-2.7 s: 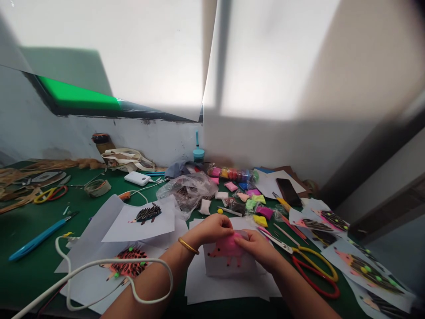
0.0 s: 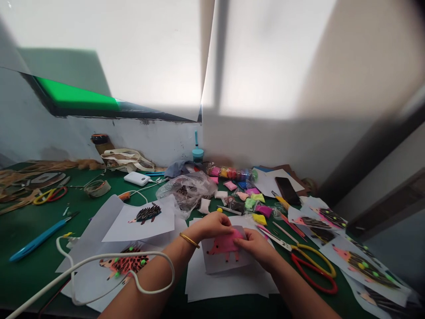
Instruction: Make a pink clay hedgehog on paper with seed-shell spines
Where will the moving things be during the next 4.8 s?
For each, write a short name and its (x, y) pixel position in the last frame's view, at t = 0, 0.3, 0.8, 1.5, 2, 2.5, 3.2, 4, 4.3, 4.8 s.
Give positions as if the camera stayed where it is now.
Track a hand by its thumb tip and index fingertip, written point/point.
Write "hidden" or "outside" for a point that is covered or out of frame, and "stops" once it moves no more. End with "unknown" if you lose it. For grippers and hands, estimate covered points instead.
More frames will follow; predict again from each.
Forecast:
left hand: (233, 232)/(230, 233) (236, 232)/(231, 234) (232, 243)/(229, 235) (236, 241)/(226, 234) (237, 235)/(227, 233) (237, 230)/(231, 231) (232, 243)/(227, 233) (233, 236)/(227, 233) (234, 233)/(229, 232) (236, 229)/(233, 230)
right hand: (234, 238)/(231, 239) (238, 231)/(237, 241) (238, 231)/(235, 238) (237, 232)/(234, 239) (239, 229)/(238, 241) (237, 233)/(237, 244) stops

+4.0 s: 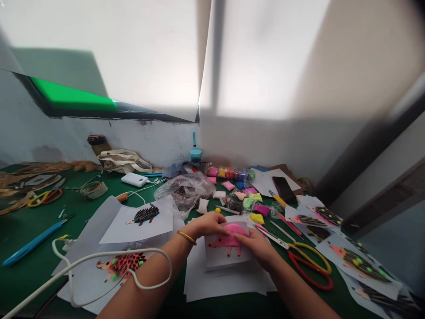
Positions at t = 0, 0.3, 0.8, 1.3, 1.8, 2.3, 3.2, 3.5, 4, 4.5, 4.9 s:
left hand: (231, 235)/(225, 232) (232, 233)/(227, 232) (234, 229)/(231, 230) (234, 227)/(230, 229) (235, 230)/(226, 230) (221, 215)/(220, 212) (221, 258)/(220, 225) (222, 256)/(220, 225) (221, 257)/(220, 225) (225, 255)/(225, 229) (229, 250)/(224, 230)
right hand: (234, 234)/(229, 234) (234, 233)/(230, 236) (234, 233)/(234, 241) (237, 231)/(241, 242) (235, 233)/(235, 240) (242, 234)/(243, 221) (224, 257)/(222, 233) (222, 255)/(219, 233) (222, 249)/(221, 228) (230, 244)/(229, 227) (237, 239)/(233, 227)

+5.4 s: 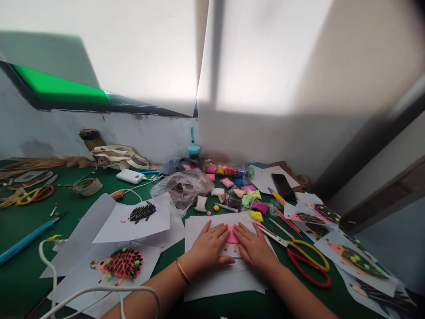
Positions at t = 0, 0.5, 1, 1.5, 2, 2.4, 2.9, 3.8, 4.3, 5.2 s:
left hand: (235, 264)/(233, 232) (235, 261)/(234, 230) (225, 259)/(225, 223) (224, 260)/(224, 224) (227, 255)/(225, 223) (226, 253)/(225, 224) (227, 244)/(226, 225) (227, 221)/(227, 220) (213, 207)/(213, 212) (214, 214)/(216, 215)
right hand: (241, 246)/(232, 230) (241, 247)/(230, 231) (241, 245)/(237, 227) (239, 246)/(236, 227) (243, 241)/(237, 227) (263, 229)/(261, 223) (266, 236)/(262, 230) (262, 239)/(258, 237) (262, 237)/(260, 234) (237, 221)/(234, 220)

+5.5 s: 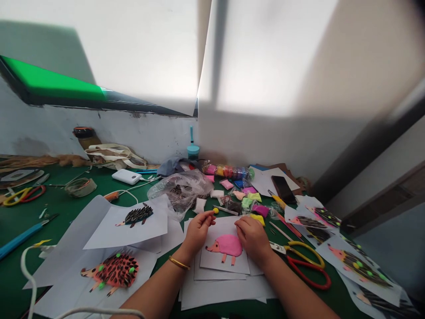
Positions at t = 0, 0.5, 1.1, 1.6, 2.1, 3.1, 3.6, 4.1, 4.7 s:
left hand: (212, 217)/(214, 213) (212, 217)/(215, 213) (211, 216)/(214, 219) (209, 215)/(212, 218) (206, 213)/(206, 213) (212, 224)/(215, 223) (211, 223)/(217, 220) (212, 251)/(215, 224) (209, 269)/(211, 230)
right hand: (239, 226)/(234, 226) (238, 227)/(234, 228) (239, 227)/(234, 228) (239, 227)/(234, 227) (238, 227)/(234, 227) (238, 227)/(233, 227) (238, 228)/(233, 227) (238, 229)/(231, 225) (246, 237)/(235, 228)

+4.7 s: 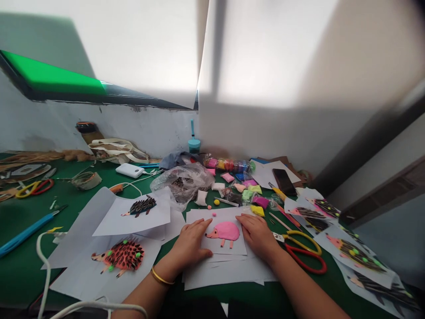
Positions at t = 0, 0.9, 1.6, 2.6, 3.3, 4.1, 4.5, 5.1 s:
left hand: (210, 255)/(212, 220) (226, 266)/(231, 241) (219, 250)/(225, 237) (214, 248)/(215, 219) (214, 249)/(215, 219) (210, 245)/(211, 234) (210, 245)/(212, 227) (184, 191)/(184, 192)
right hand: (245, 227)/(235, 218) (235, 238)/(232, 223) (233, 237)/(228, 222) (224, 254)/(219, 226) (218, 241)/(215, 231) (239, 234)/(231, 226) (244, 236)/(238, 223) (243, 235)/(238, 225)

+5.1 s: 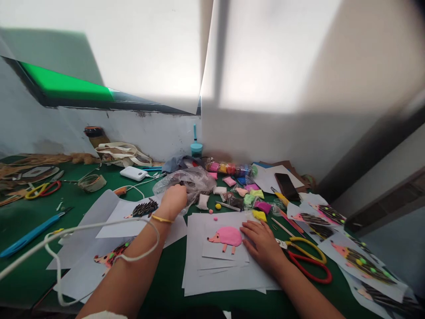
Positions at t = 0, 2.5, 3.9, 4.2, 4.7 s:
handful of dark seed shells: hidden (183, 181) (199, 215) (200, 215) (206, 219)
left hand: (186, 194)/(186, 194) (181, 171)/(185, 173) (201, 205)/(201, 211) (201, 203)/(201, 209) (208, 207)/(210, 212)
right hand: (245, 240)/(239, 229) (245, 239)/(239, 228) (244, 246)/(238, 227) (245, 252)/(238, 229) (223, 236)/(222, 233)

